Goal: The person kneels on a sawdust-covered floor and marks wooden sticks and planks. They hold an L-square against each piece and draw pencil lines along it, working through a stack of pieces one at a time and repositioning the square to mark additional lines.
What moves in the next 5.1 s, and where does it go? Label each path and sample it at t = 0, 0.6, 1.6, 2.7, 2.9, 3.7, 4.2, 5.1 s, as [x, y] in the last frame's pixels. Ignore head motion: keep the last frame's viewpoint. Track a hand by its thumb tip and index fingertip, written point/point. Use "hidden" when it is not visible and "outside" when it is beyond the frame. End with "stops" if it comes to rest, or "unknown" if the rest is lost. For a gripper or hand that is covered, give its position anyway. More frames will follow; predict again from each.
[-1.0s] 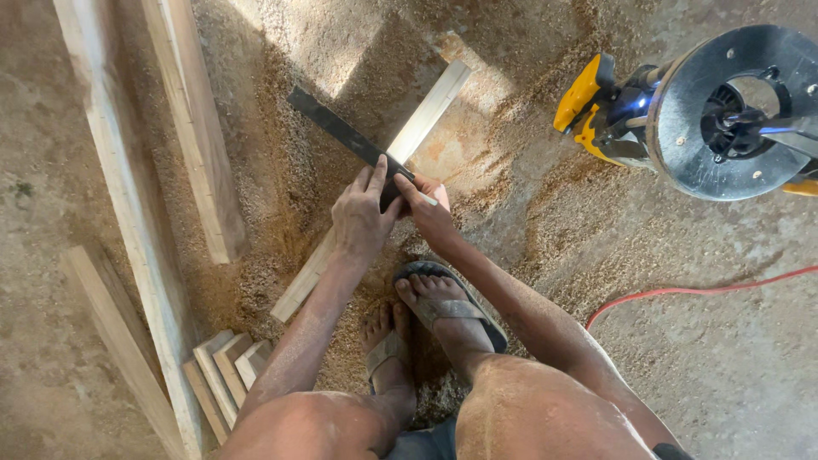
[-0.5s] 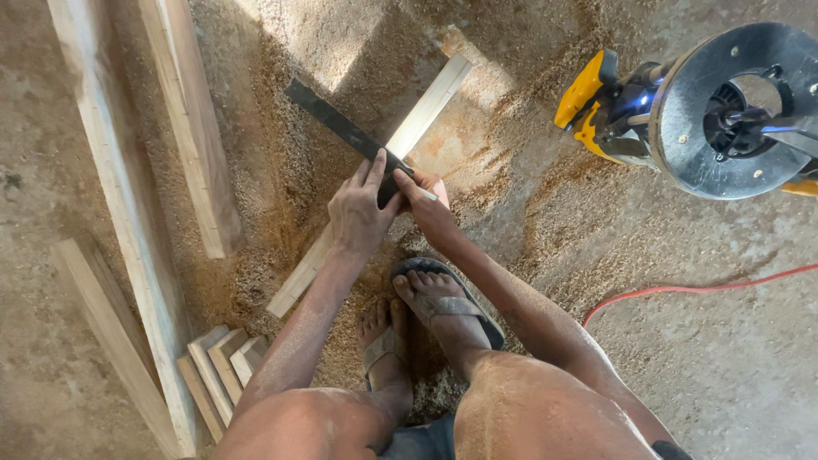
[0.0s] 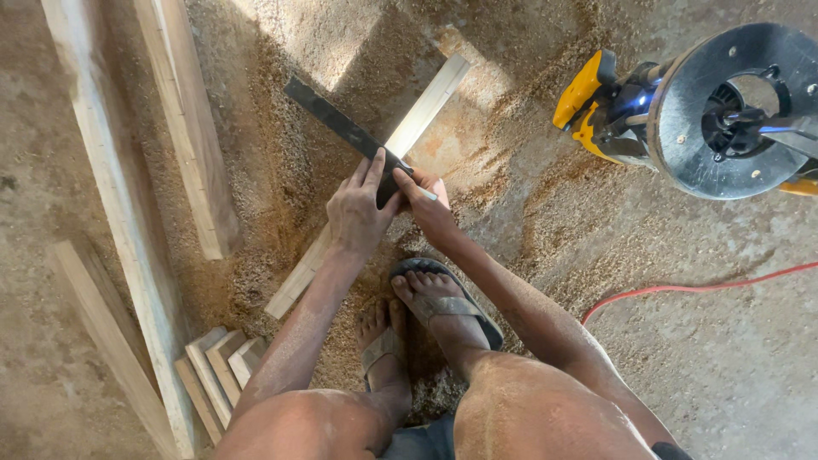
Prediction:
black metal L-square: [349, 132] [349, 132] [350, 132] [352, 128] [353, 129] [352, 127] [351, 129] [363, 104]
light blue pencil: [424, 192] [425, 193] [430, 192] [427, 148] [449, 164] [425, 147] [433, 190] [446, 162]
left hand: [401, 197]/[375, 147] [403, 197]/[376, 150] [402, 195]/[377, 150] [407, 198]/[381, 147] [408, 197]/[382, 147] [407, 196]/[382, 147] [406, 194]/[380, 146] [416, 175]/[393, 121]
right hand: [398, 171]/[385, 182] [398, 172]/[385, 184] [410, 168]/[401, 186] [403, 153]/[405, 146] [421, 165]/[423, 162] [403, 151]/[404, 146] [413, 176]/[406, 180] [421, 150]/[413, 152]

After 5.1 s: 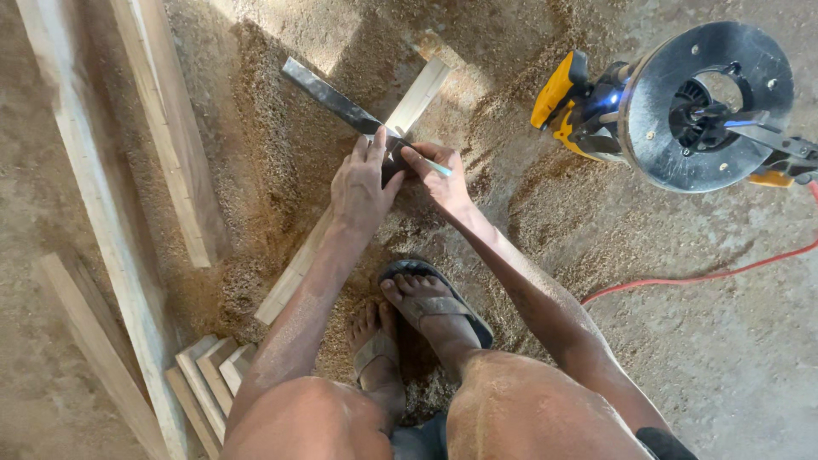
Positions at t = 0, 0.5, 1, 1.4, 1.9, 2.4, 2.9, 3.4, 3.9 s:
black metal L-square: [346, 109] [347, 106] [348, 105] [349, 103] [348, 104] [349, 104] [350, 105] [369, 81] [372, 76]
light blue pencil: [431, 164] [430, 162] [457, 161] [443, 120] [426, 126] [439, 137] [447, 167] [451, 141] [455, 129]
left hand: [401, 177]/[377, 124] [401, 176]/[376, 124] [404, 176]/[380, 125] [408, 167]/[380, 126] [407, 166]/[381, 126] [407, 167]/[381, 124] [407, 166]/[383, 124] [417, 155]/[399, 99] [422, 146]/[401, 89]
right hand: [405, 152]/[398, 154] [406, 151]/[399, 153] [434, 138]/[422, 146] [415, 119]/[408, 113] [404, 129]/[399, 123] [427, 136]/[417, 143] [428, 149]/[418, 150] [428, 122]/[414, 131] [431, 107]/[420, 113]

